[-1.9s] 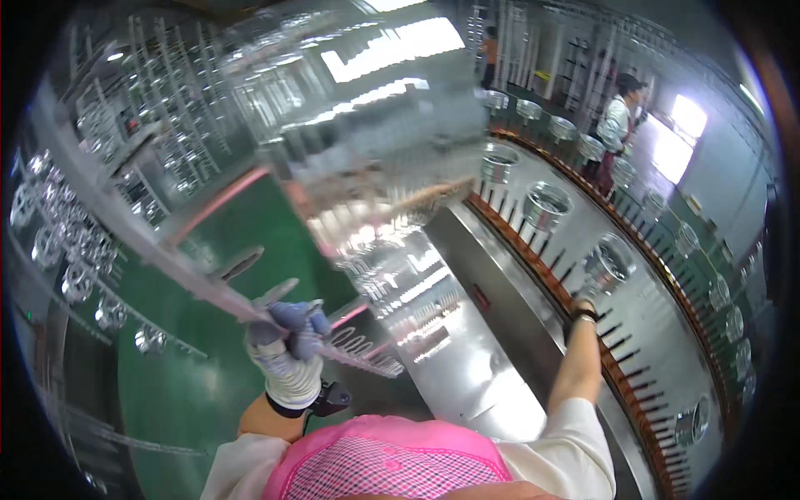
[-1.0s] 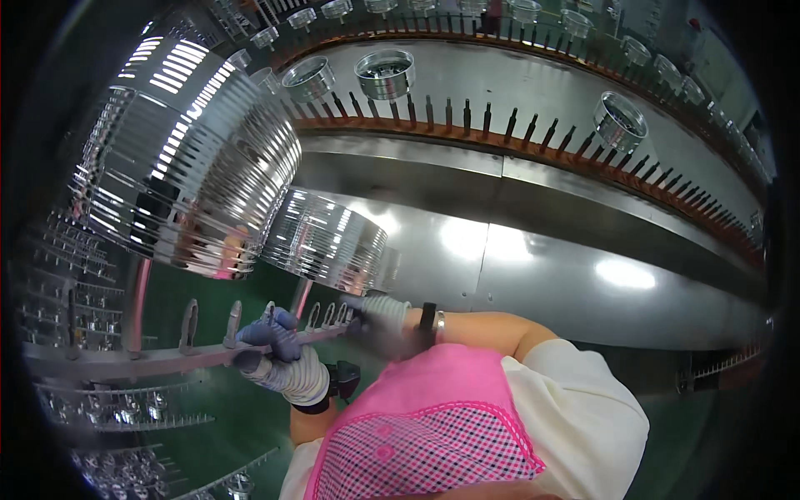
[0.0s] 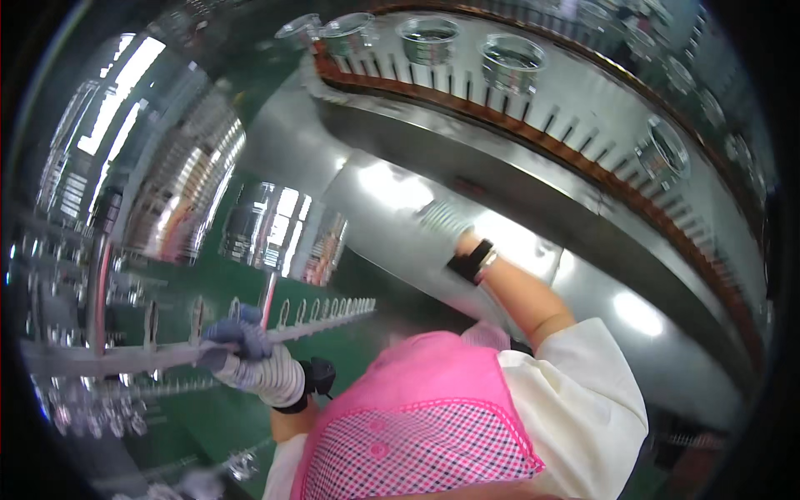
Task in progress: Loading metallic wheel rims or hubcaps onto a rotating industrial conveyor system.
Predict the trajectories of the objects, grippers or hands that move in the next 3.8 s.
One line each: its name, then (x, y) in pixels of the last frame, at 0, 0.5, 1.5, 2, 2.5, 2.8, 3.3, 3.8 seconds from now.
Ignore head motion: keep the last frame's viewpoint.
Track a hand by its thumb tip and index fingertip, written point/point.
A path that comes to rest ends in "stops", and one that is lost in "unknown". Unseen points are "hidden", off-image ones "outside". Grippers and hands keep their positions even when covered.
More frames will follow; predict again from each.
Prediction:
long pegged rack: (206, 352) (329, 300) (500, 442) (485, 312) (650, 406) (607, 480) outside (639, 485)
chrome wheel rim: (285, 234) (482, 253) (699, 192) (688, 161) stops
chrome wheel rim: (138, 150) (502, 108) (607, 146) (720, 376) (678, 325) (745, 247) (716, 203) (740, 214)
chrome wheel rim: hidden hidden hidden (509, 76) (539, 236) (559, 342) (555, 385) (565, 334)
chrome wheel rim: hidden hidden hidden hidden (742, 178) (683, 382) (670, 485) (720, 369)
left hand: (200, 353)/(233, 333) (362, 327)/(392, 316) (519, 444)/(528, 399) (532, 379)/(518, 339) (664, 386)/(648, 368) (616, 463)/(612, 443) (628, 494)/(622, 477) (656, 461)/(645, 449)
right hand: (418, 215)/(413, 201) (433, 259)/(418, 268) (665, 207)/(667, 205) (592, 346)/(567, 357) (591, 308)/(581, 321) (705, 211)/(696, 209) (671, 205)/(670, 201) (631, 384)/(622, 364)

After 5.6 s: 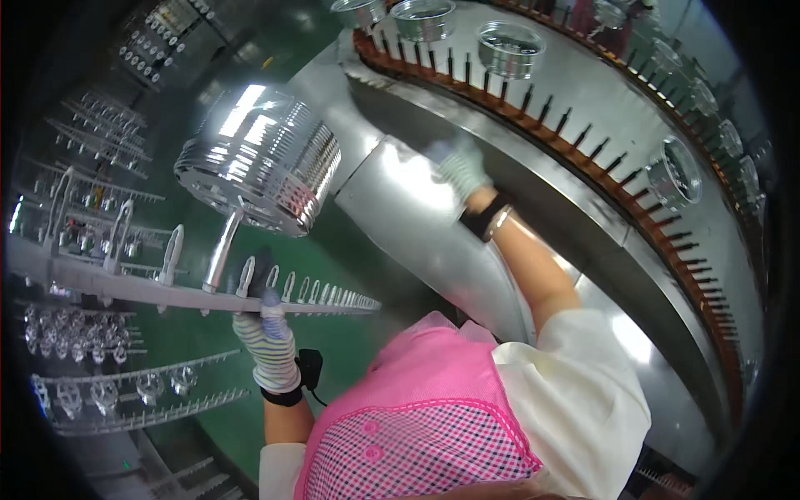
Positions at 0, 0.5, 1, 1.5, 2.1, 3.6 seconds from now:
long pegged rack: (231, 302) (430, 339) (521, 436) (549, 475) outside hidden
chrome wheel rim: (259, 159) (621, 347) (712, 330) (713, 214) hidden hidden
left hand: (268, 287)/(245, 261) (450, 391)/(441, 341) (538, 449)/(534, 406) (542, 493)/(546, 480) unknown
right hand: (440, 147)/(443, 141) (561, 401)/(511, 397) (706, 303)/(699, 300) (682, 238)/(685, 230) (456, 489)/(438, 488) unknown

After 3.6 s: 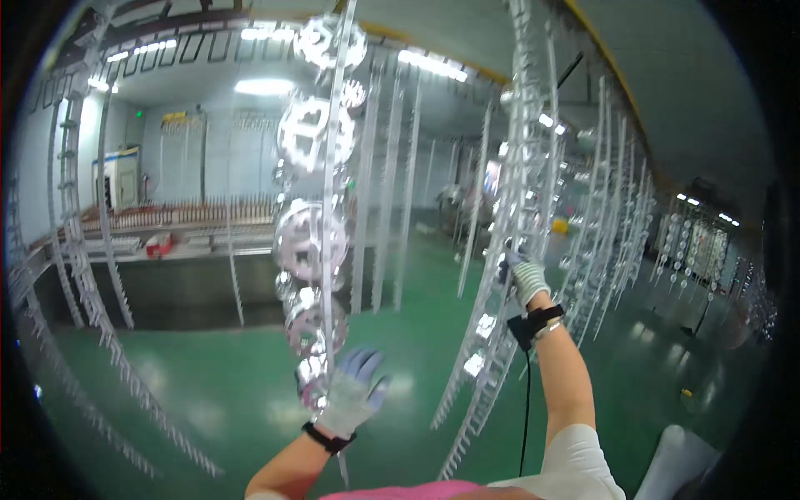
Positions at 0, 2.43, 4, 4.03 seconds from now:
long pegged rack: (330, 225) (323, 193) (349, 156) (353, 158)
chrome wheel rim: (319, 381) (305, 249) (315, 284) (316, 287)
chrome wheel rim: (316, 327) (297, 224) (345, 228) (347, 233)
chrome wheel rim: (310, 241) (298, 169) (342, 97) (346, 98)
pegged rack loaded with rims: hidden (357, 216) (75, 188) (75, 189)
left hand: (379, 380)/(366, 348) (291, 198)/(299, 200) (354, 264)/(374, 276) (356, 266)/(377, 278)
right hand: (505, 253)/(505, 253) (365, 218)/(362, 219) (109, 265)/(116, 275) (107, 266)/(116, 275)

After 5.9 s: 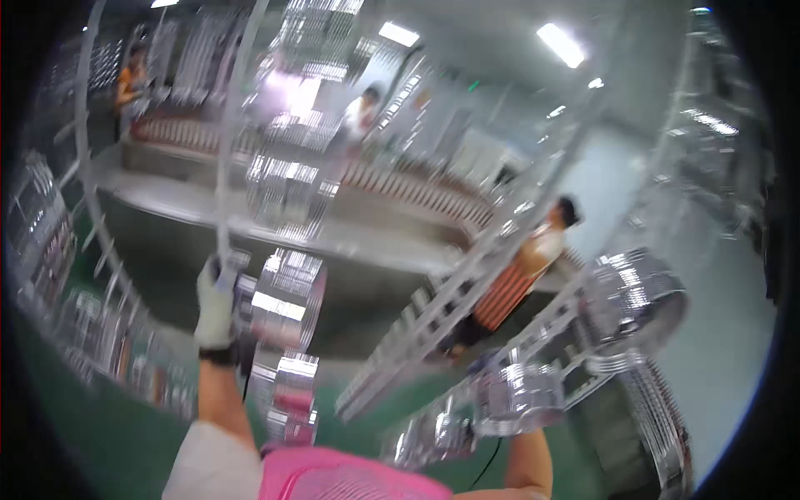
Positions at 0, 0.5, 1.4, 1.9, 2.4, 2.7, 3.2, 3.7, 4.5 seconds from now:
long pegged rack: (224, 212) (203, 196) (211, 149) (169, 116) (177, 147) (189, 139) (220, 97) (229, 92) (268, 127)
chrome wheel rim: (291, 427) (279, 272) (264, 178) (224, 196) (268, 143) (258, 139) (262, 122) stops
chrome wheel rim: (288, 381) (278, 232) (250, 160) (219, 145) (191, 174) (201, 168) (240, 126) (304, 136) (307, 130)
chrome wheel rim: (288, 297) (264, 208) (217, 125) (185, 125) (164, 126) (177, 121) (228, 93) (232, 104) (269, 129)
chrome wheel rim: (290, 181) (261, 147) (201, 83) (178, 58) (173, 56) (186, 58) (235, 52) (235, 40) (265, 61)
left hand: (236, 261)/(237, 257) (215, 210)/(214, 210) (206, 126)/(201, 132) (173, 115)/(167, 119) (173, 117)/(164, 116) (187, 110)/(176, 109) (218, 93)/(220, 92) (227, 92)/(229, 93) (271, 125)/(264, 136)
right hand: (526, 375)/(511, 373) (492, 368)/(485, 367) (255, 252)/(254, 256) (197, 245)/(195, 246) (261, 158)/(261, 162) (256, 159)/(259, 159) (221, 180)/(216, 178) (288, 149)/(283, 151) (276, 179)/(272, 173)

